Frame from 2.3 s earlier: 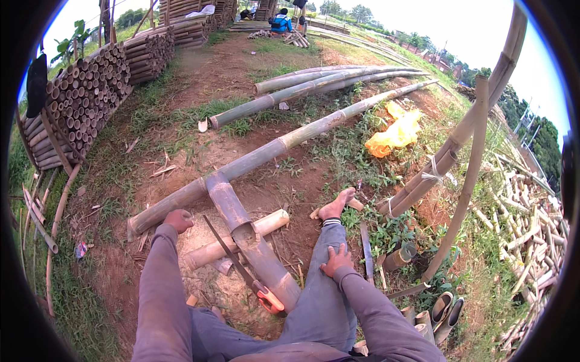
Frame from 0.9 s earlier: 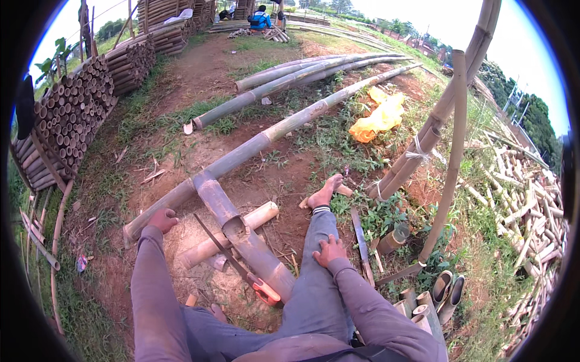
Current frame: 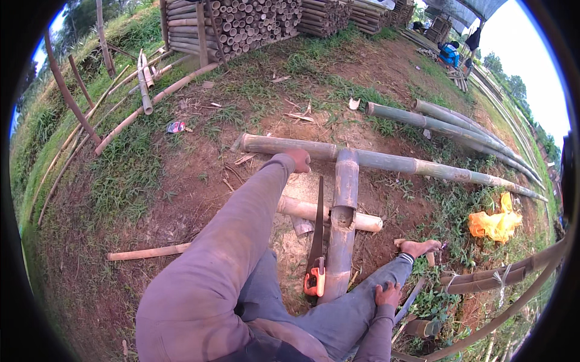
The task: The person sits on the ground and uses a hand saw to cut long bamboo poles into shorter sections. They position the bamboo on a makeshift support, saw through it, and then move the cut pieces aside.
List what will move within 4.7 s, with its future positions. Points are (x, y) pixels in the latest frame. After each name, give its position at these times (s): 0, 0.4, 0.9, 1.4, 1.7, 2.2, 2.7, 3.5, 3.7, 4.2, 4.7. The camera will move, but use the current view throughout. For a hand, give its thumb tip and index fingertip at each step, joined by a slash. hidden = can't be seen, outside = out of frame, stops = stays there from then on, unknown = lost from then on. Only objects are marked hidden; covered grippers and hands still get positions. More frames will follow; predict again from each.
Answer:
left hand: (307, 173)/(306, 164) (310, 174)/(309, 166) (310, 174)/(308, 164) (309, 172)/(306, 166) (310, 174)/(307, 164) (309, 174)/(308, 164) (310, 175)/(308, 164) (308, 174)/(307, 165) (306, 173)/(304, 164) (306, 171)/(304, 163) (304, 159)/(298, 154)

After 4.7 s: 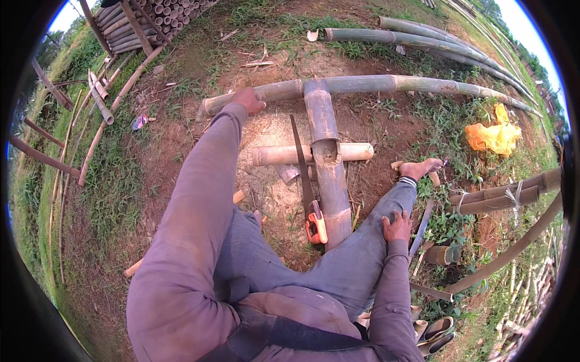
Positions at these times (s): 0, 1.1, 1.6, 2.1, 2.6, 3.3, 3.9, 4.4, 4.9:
left hand: (265, 104)/(258, 101) (250, 96)/(251, 112) (236, 92)/(243, 100) (227, 76)/(234, 79) (224, 103)/(234, 98) (251, 153)/(251, 148) (265, 124)/(263, 112) (215, 138)/(226, 140) (195, 143)/(206, 140)
right hand: (384, 220)/(395, 212) (394, 237)/(404, 224) (395, 238)/(406, 228) unknown

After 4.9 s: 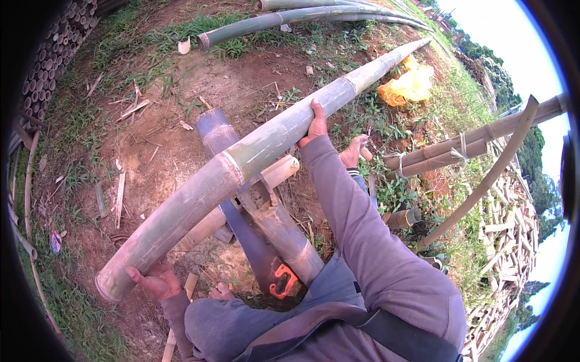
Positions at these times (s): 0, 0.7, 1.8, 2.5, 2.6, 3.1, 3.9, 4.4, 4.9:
long green bamboo pole: (290, 127) (292, 180) (234, 207) (193, 193) (180, 207) (146, 256) (188, 275) stops
hand saw with orange handle: (257, 252) (257, 252) (257, 252) (257, 252) (257, 252) (238, 244) (247, 260) (280, 307) (280, 307)
left hand: (124, 271)/(127, 247) (120, 357)/(110, 320) (112, 351)/(105, 320) (91, 314)/(90, 284) (92, 298)/(93, 275) (101, 300)/(105, 276) (129, 316)/(134, 294) (225, 343)/(220, 341) outside
right hand: (315, 98)/(305, 102) (245, 239)/(221, 229) (277, 178)/(249, 173) (140, 227)/(150, 221) (155, 233)/(163, 229) (237, 277)/(231, 267) (256, 283)/(250, 271) (286, 284)/(277, 272) (250, 295)/(234, 284)

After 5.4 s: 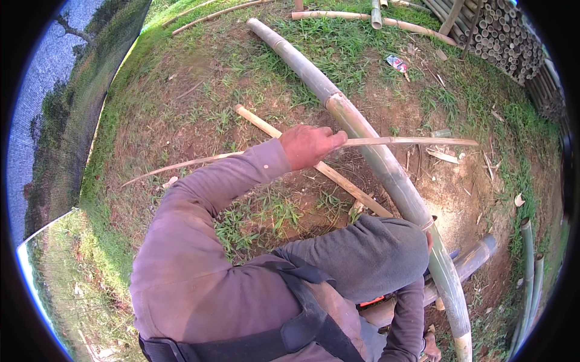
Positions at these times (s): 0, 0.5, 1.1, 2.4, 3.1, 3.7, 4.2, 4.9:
hand saw with orange handle: (373, 300) (373, 300) (373, 300) (389, 275) (383, 267) (396, 297) outside (433, 323)
long thin bamboo strip: (290, 147) (361, 155) (376, 137) (427, 227) (424, 225) (425, 227) (420, 220) (415, 214)
left hand: (337, 156)/(348, 145) (417, 213)/(430, 209) (416, 212)/(424, 215) (398, 209)/(413, 203) (399, 208)/(414, 201) (401, 209)/(416, 208) (399, 204)/(414, 202) (393, 203)/(409, 202)
right hand: (408, 241)/(417, 227) (457, 261)/(468, 249) (434, 273)/(447, 264) (359, 282)/(366, 282) (350, 278)/(357, 282) (377, 308)/(378, 307) outside (399, 342)/(414, 339)

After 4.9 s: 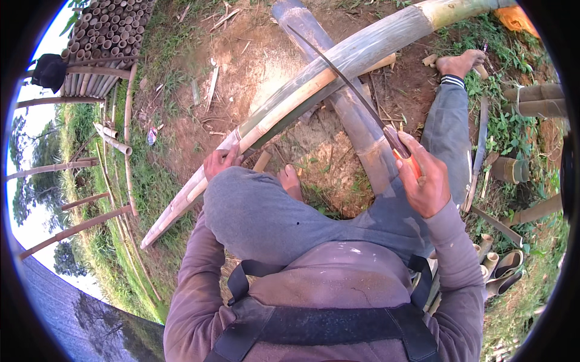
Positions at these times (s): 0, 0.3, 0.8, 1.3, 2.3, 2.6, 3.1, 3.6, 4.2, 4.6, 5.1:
long green bamboo pole: (322, 74) (322, 74) (322, 74) (322, 74) (318, 83) (314, 88) (320, 82) (321, 78) (321, 80) (327, 80) (327, 83)
hand saw with orange handle: (367, 107) (363, 103) (357, 93) (405, 87) (352, 95) (339, 99) (341, 96) (335, 105) (313, 77) (342, 105) (366, 137)
long thin bamboo strip: (236, 148) (236, 147) (236, 147) (206, 226) (203, 217) stops
left hand: (241, 161)/(236, 145) (239, 158)/(235, 141) (242, 158)/(238, 142) (230, 201)/(217, 187) (247, 159)/(232, 128) (250, 158)/(232, 124) (257, 150)/(240, 119) stops
right hand: (401, 161)/(403, 133) (397, 157)/(397, 128) (394, 148)/(392, 120) (418, 157)/(425, 128) (378, 168)/(399, 125) (371, 164)/(382, 145) (371, 161)/(384, 137) (364, 165)/(375, 139) (350, 128)/(355, 107) (367, 164)/(375, 140) (379, 193)/(387, 167)

